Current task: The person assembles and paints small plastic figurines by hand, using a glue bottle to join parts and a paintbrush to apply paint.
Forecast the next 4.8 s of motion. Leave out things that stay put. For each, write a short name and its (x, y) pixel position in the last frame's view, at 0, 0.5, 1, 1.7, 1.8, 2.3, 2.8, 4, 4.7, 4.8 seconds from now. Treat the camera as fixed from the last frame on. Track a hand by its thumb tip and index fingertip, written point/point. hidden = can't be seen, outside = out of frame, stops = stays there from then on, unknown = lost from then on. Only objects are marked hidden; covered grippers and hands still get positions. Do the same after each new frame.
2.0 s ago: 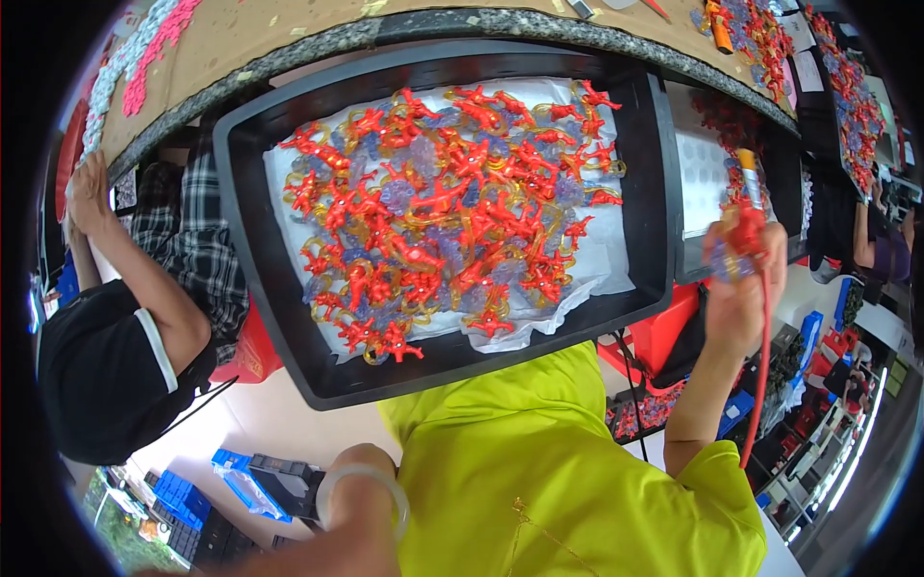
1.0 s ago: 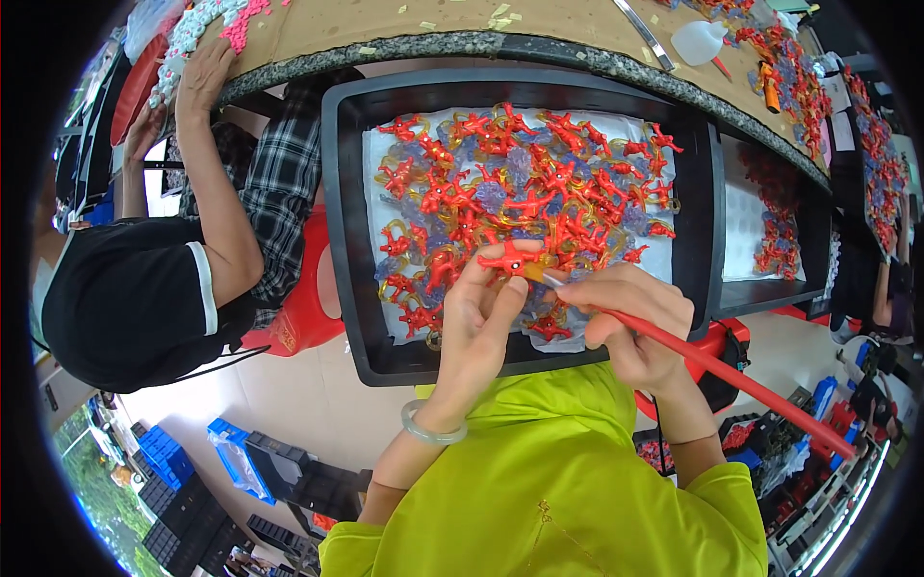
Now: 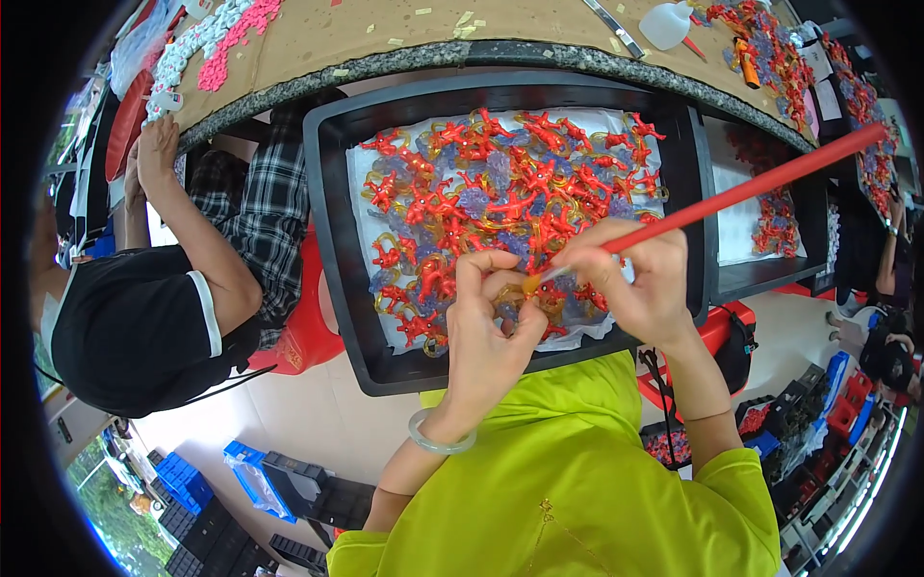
red-handled paintbrush: (700, 211) (650, 274) (639, 291) (682, 261) (715, 280) (715, 283) (721, 298) (634, 303) (623, 291) (622, 293)
red figurine with amber ring and blue base: (523, 293) (538, 282) (548, 284) (536, 261) (536, 259) (536, 261) (535, 266) (521, 283) (515, 274) (513, 274)
left hand: (533, 302)/(505, 263) (539, 295)/(512, 261) (558, 302)/(524, 259) (536, 296)/(535, 260) (535, 296)/(528, 259) (542, 299)/(524, 261) (544, 302)/(520, 269) (524, 305)/(524, 293) (521, 297)/(525, 279) (519, 296)/(520, 280)
right hand: (581, 251)/(572, 256) (588, 258)/(584, 244) (563, 277)/(595, 265) (653, 248)/(624, 215) (679, 283)/(628, 242) (599, 296)/(603, 280) (588, 303)/(592, 282) (549, 280)/(566, 275) (545, 271)/(564, 266) (543, 270)/(562, 264)

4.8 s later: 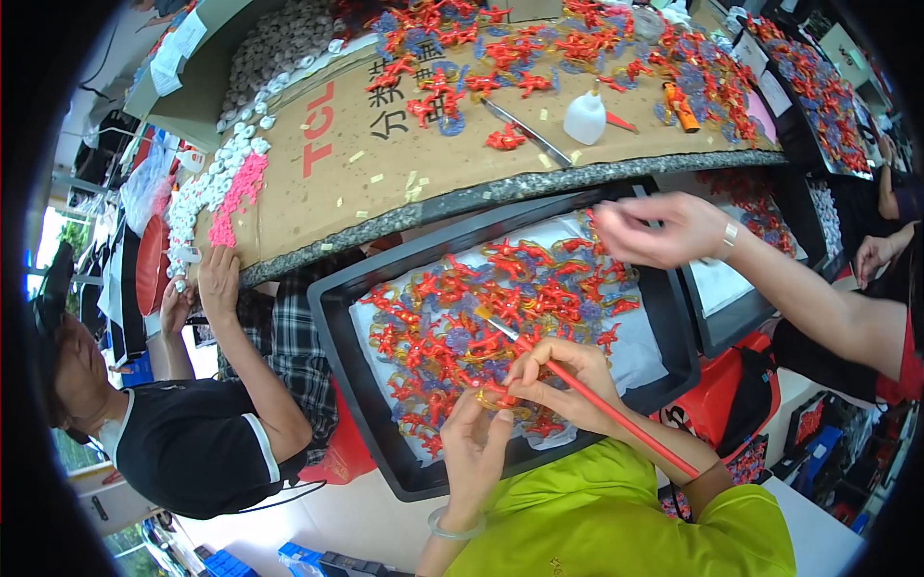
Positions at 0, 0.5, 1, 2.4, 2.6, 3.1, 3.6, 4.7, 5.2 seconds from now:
red-handled paintbrush: (589, 394) (600, 307) (542, 185) (590, 333) (593, 333) (605, 337) (670, 180) (799, 259) outside
red figurine with amber ring and blue base: (495, 397) (481, 385) (471, 388) (472, 391) (471, 392) (464, 390) (473, 389) (496, 372) (469, 372)
small red figurine without base: (505, 138) (505, 138) (497, 138) (499, 306) (497, 305) (518, 303) (647, 119) (636, 83) (636, 83)
left hand: (506, 411)/(506, 397) (479, 403)/(481, 384) (470, 406)/(471, 385) (471, 409)/(470, 393) (470, 408)/(470, 393) (464, 407)/(465, 396) (471, 407)/(475, 396) (496, 392)/(499, 377) (477, 393)/(478, 374)
right hand: (517, 391)/(531, 383) (542, 285)/(549, 274) (520, 148)/(517, 137) (520, 310)/(541, 301) (520, 309)/(540, 300) (543, 315)/(564, 306) (657, 125)/(671, 132) (749, 209)/(727, 192) (651, 2)/(665, 8)

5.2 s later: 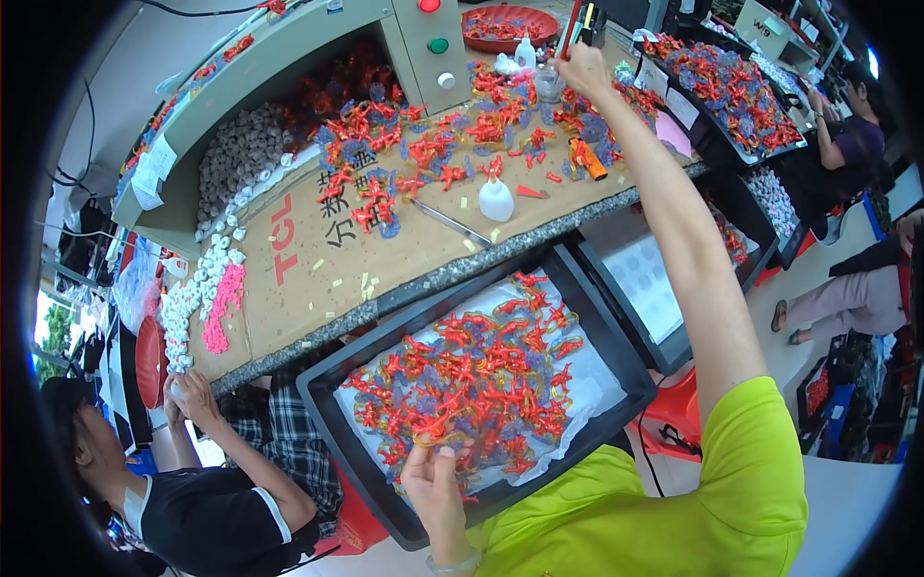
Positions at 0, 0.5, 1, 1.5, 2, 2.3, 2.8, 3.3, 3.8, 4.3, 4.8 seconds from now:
red-handled paintbrush: (570, 29) (734, 172) (596, 432) (582, 428) (556, 445) (558, 431) (566, 452) (553, 460) (560, 452) (567, 439) (567, 440)
red figurine with amber ring and blue base: (437, 430) (450, 428) (475, 444) (466, 452) (479, 461) (483, 462) (485, 463) (479, 461) (479, 458) (490, 457) (488, 452)
left hand: (446, 446)/(445, 430) (459, 445)/(453, 423) (480, 464)/(481, 441) (476, 471)/(469, 449) (484, 468)/(491, 457) (485, 470)/(492, 460) (483, 469)/(495, 458) (488, 466)/(489, 455) (477, 463)/(491, 451) (464, 464)/(501, 462) (466, 461)/(497, 448)
right hand: (550, 59)/(564, 61) (647, 153)/(633, 153) (534, 444)/(529, 443) (508, 449)/(504, 444) (486, 449)/(504, 440) (490, 445)/(518, 430) (486, 448)/(518, 437) (487, 452)/(518, 446) (485, 444)/(519, 438) (489, 430)/(521, 430) (489, 432)/(517, 428)

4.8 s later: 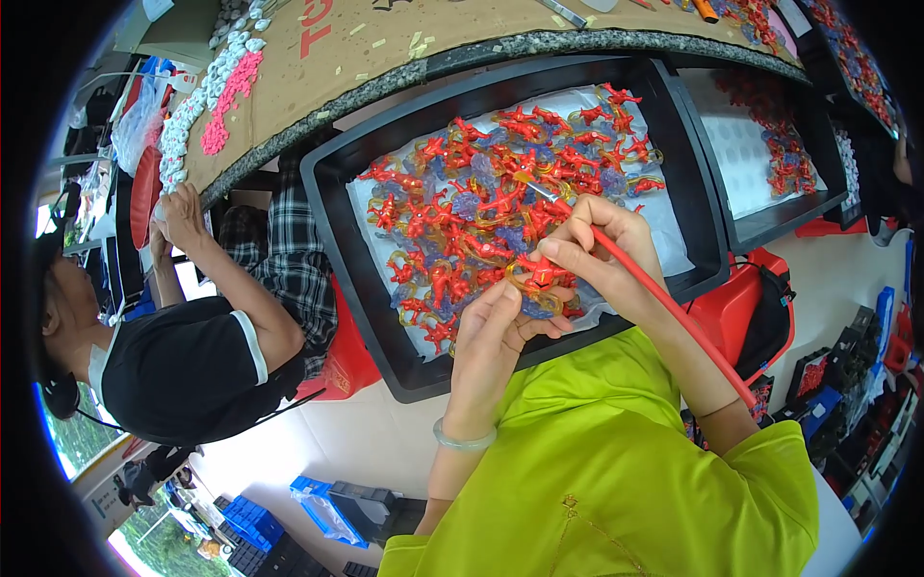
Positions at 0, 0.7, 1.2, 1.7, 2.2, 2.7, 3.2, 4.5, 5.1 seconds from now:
red-handled paintbrush: (650, 284) (910, 242) hidden hidden (777, 189) (770, 177) (828, 291) (696, 246) (700, 254)
red figurine with amber ring and blue base: hidden hidden hidden hidden hidden (780, 178) (788, 216) (518, 275) (537, 278)
left hand: (509, 285)/(550, 278) (516, 265)/(532, 243) (527, 267)/(533, 240) (527, 254)/(534, 234) (537, 249)/(543, 231) (546, 252)/(563, 234) (522, 258)/(553, 236) (520, 292)/(536, 274) (535, 295)/(551, 282)

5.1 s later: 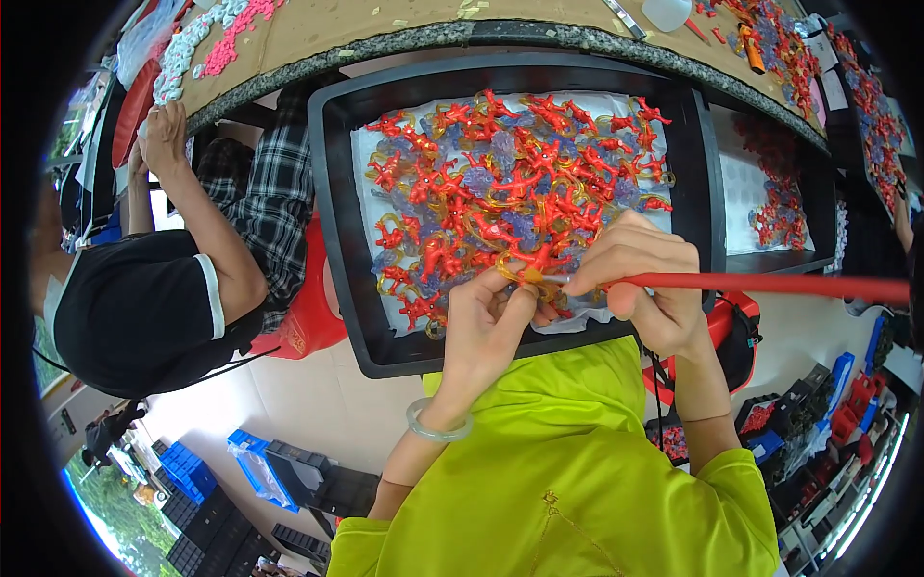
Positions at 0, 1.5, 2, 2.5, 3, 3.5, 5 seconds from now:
red-handled paintbrush: (722, 281) (652, 262) (720, 263) (733, 308) (730, 303) (728, 299) (820, 257)
red figurine with amber ring and blue base: (536, 268) (546, 263) (542, 257) (539, 250) (539, 251) (542, 264) (797, 215)
left hand: (531, 285)/(548, 276) (509, 268)/(560, 267) (551, 287)/(538, 233) (538, 287)/(526, 238) (548, 289)/(527, 239) (552, 293)/(529, 245) (557, 269)/(550, 235)
right hand: (614, 316)/(586, 285) (565, 258)/(586, 243) (651, 230)/(623, 189) (617, 303)/(607, 281) (600, 297)/(600, 270) (611, 282)/(610, 260) (795, 224)/(806, 234)

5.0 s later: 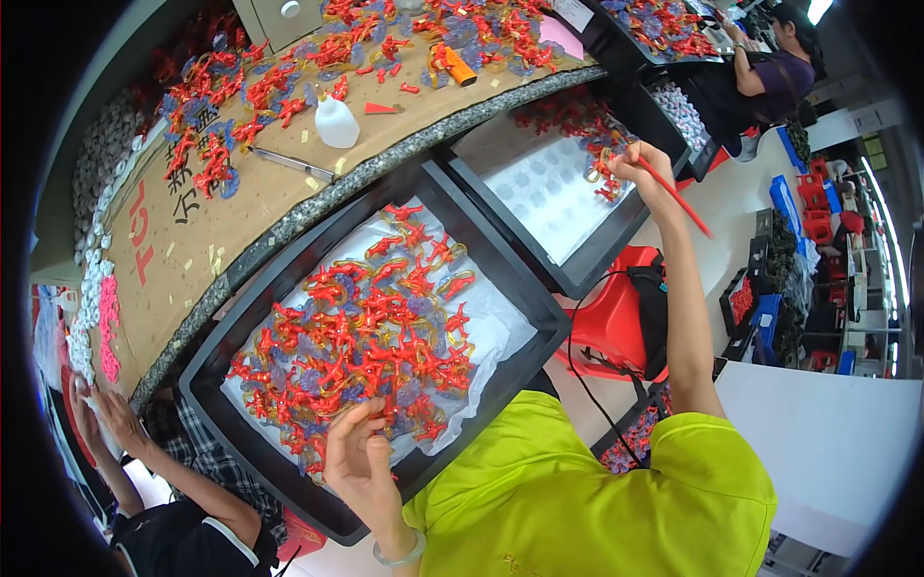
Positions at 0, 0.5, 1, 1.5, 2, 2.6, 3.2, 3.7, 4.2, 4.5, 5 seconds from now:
red-handled paintbrush: (657, 176) (457, 408) (438, 371) (419, 423) (409, 401) (415, 370) (422, 358) (492, 412) (458, 378) (416, 335) (449, 379)
red figurine with amber ring and blue base: hidden (390, 439) (341, 428) (342, 438) (365, 430) (368, 431) (350, 446) (369, 432) (385, 428) (389, 432) (378, 430)
left hand: (382, 430)/(366, 405) (404, 456)/(383, 411) (359, 451)/(329, 406) (358, 455)/(342, 420) (370, 453)/(369, 412) (367, 456)/(366, 415) (383, 467)/(347, 429) (402, 437)/(342, 428) (409, 441)/(357, 425) (414, 442)/(358, 425) (408, 442)/(349, 422)
right hand: (611, 172)/(628, 170) (388, 434)/(394, 415) (402, 376)/(379, 372) (362, 454)/(357, 436) (364, 455)/(367, 439) (372, 443)/(386, 425) (383, 431)/(386, 426) (411, 449)/(395, 442) (387, 449)/(390, 439) (372, 426)/(378, 422) (390, 456)/(394, 444)

